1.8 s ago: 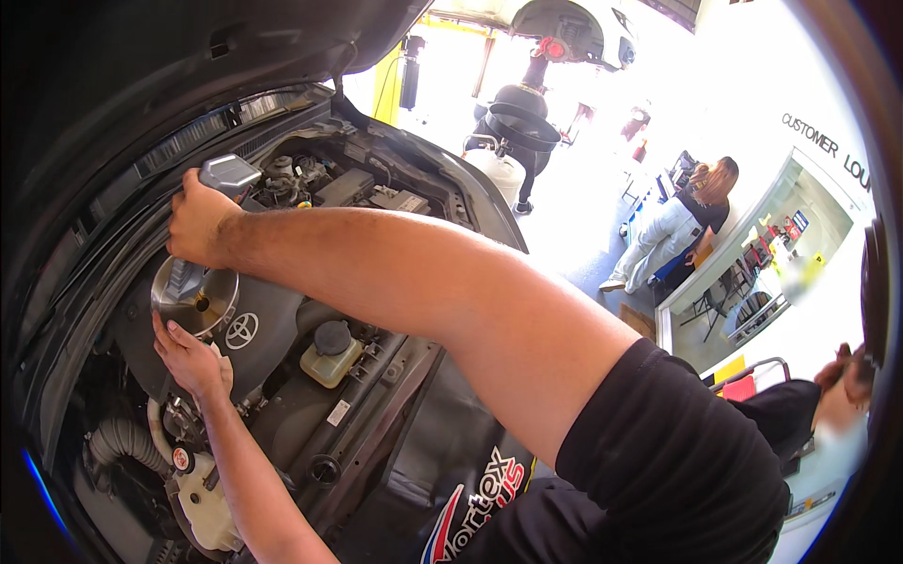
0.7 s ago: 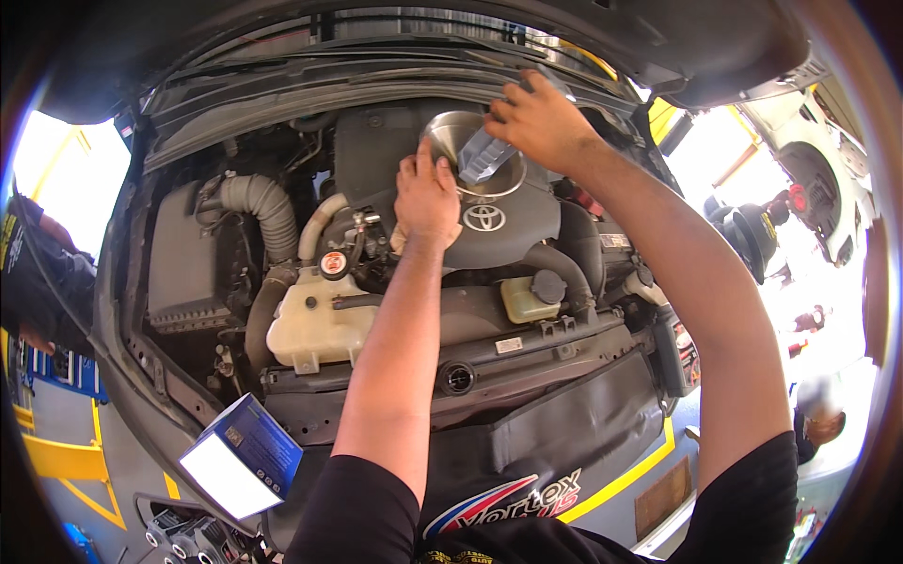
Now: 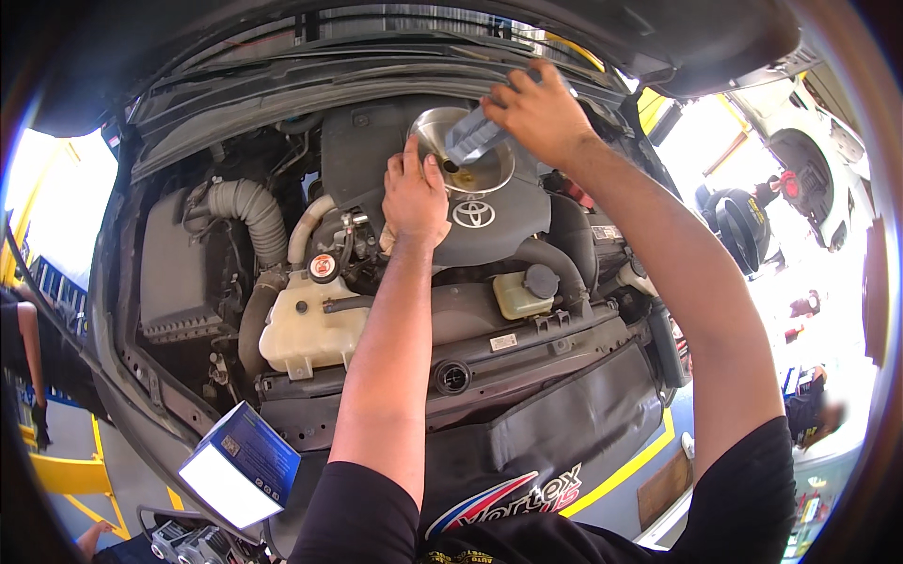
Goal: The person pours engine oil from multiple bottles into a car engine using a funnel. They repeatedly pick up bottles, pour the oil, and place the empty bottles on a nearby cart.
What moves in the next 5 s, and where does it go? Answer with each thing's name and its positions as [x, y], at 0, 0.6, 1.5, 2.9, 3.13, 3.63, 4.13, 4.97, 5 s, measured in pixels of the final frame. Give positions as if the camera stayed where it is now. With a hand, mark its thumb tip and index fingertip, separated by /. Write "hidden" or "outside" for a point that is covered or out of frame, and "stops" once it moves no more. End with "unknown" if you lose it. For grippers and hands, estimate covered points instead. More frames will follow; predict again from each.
grey engine oil bottle: [494, 121] [512, 123] [533, 125] [537, 163] [516, 260] outside outside outside outside
green and beige rag: [391, 237] [394, 240] [440, 231] [411, 503] outside outside outside outside outside
left hand: [432, 159]/[413, 139] [431, 163]/[417, 139] [429, 167]/[415, 143] [429, 502]/[396, 475] outside outside outside outside outside
right hand: [514, 118]/[493, 104] [543, 129]/[515, 108] [528, 136]/[514, 121] [543, 179]/[550, 158] [524, 289]/[529, 220] outside outside/[319, 563] outside outside

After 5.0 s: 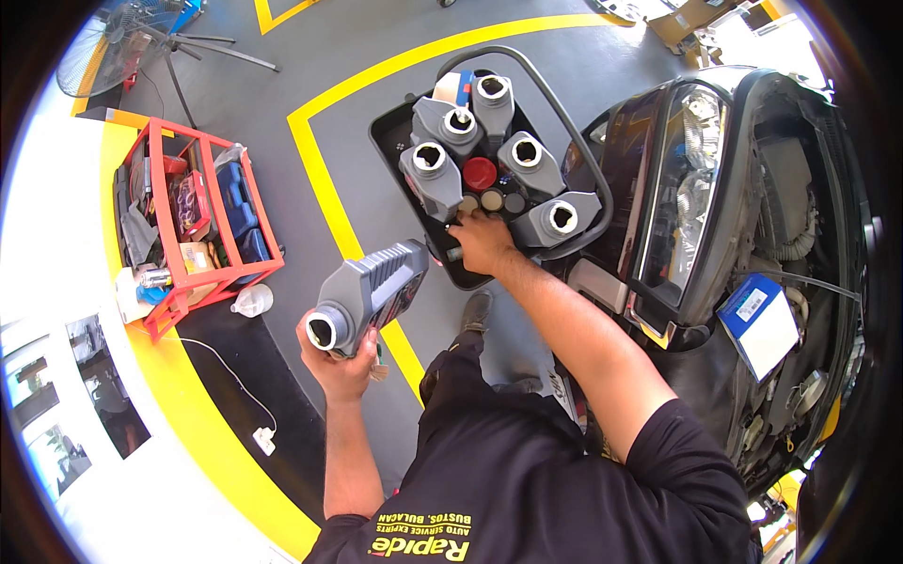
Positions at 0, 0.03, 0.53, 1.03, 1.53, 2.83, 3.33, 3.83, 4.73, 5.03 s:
grey engine oil bottle: [370, 292] [370, 297] [416, 258] [440, 243] [470, 215] [453, 207] [545, 287] stops
grey engine oil bottle: hidden hidden hidden hidden hidden hidden [699, 531] [699, 531] [733, 498] [742, 473]
green and beige rag: [378, 368] [379, 371] [417, 341] [441, 327] [463, 301] [449, 294] [664, 446] [694, 482] [732, 468] [739, 458]
small pale green tube: [457, 252] [456, 254] [471, 253] [486, 252] [503, 251] hidden hidden hidden hidden hidden
left hand: [370, 332]/[324, 310] [370, 336]/[324, 314] [416, 300]/[371, 271] [447, 281]/[401, 255] [480, 249]/[443, 224] [469, 241]/[422, 220] [674, 379]/[678, 390] [718, 460]/[697, 462] [727, 484]/[740, 453] [727, 478]/[753, 456]
right hand: [469, 252]/[457, 233] [468, 253]/[457, 234] [477, 246]/[476, 237] [488, 250]/[490, 245] [493, 266]/[510, 243] [608, 391]/[613, 363] [664, 499]/[696, 430] [672, 500]/[708, 482] [712, 496]/[739, 510] [713, 478]/[740, 487]

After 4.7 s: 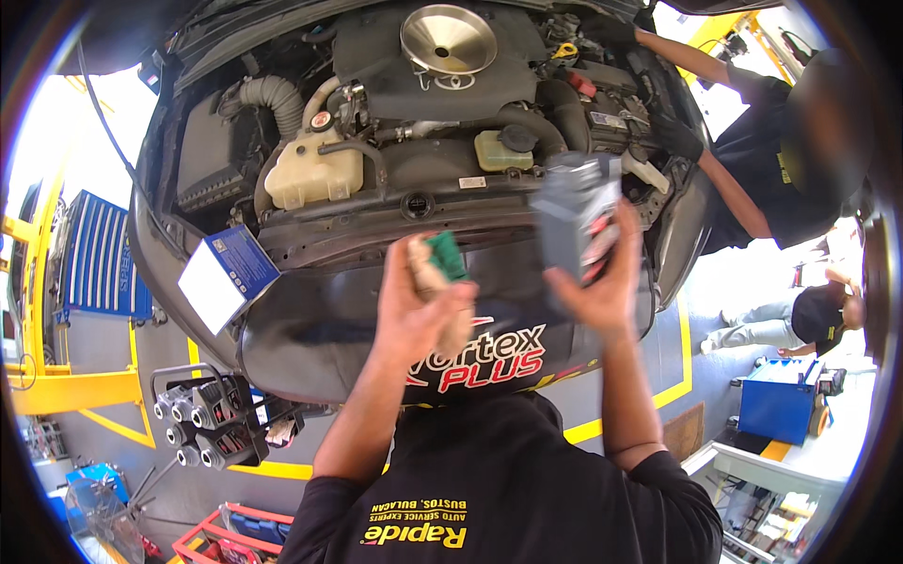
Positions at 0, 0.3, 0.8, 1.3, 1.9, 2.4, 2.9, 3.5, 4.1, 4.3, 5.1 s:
grey engine oil bottle: [578, 219] [466, 243] [454, 295] [477, 295] [473, 259] [549, 112] [518, 49] [517, 40] [520, 35] stops
green and beige rag: [440, 275] [421, 262] [432, 307] [433, 303] [425, 270] [400, 86] [421, 75] stops
left hand: [466, 287]/[437, 243] [476, 272]/[434, 221] [469, 329]/[444, 265] [470, 327]/[443, 260] [466, 301]/[440, 262] [417, 52]/[394, 25] [417, 37]/[414, 19] stops
right hand: [553, 271]/[615, 201] [465, 304]/[495, 245] [482, 352]/[499, 332] [561, 327]/[560, 292] [453, 313]/[476, 248] [530, 148]/[573, 117] [523, 74]/[553, 40] [531, 63]/[545, 17] [535, 56]/[541, 6] stops

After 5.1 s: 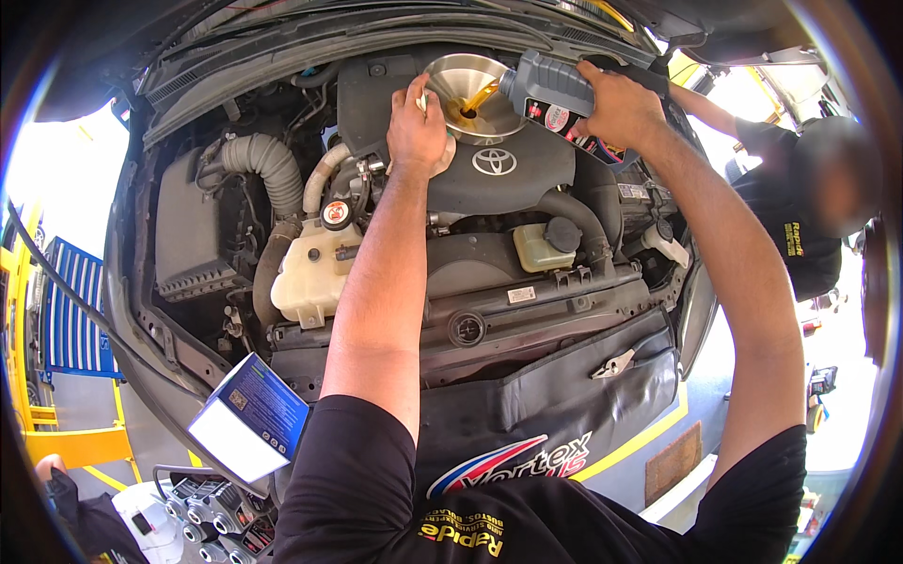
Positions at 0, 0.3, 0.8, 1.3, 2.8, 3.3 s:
grey engine oil bottle: [566, 107] [569, 103] [565, 102] [564, 100] [561, 90] [553, 83]
right hand: [581, 133]/[583, 69] [584, 130]/[585, 65] [584, 130]/[581, 64] [582, 125]/[576, 63] [588, 116]/[570, 56] [590, 99]/[557, 47]

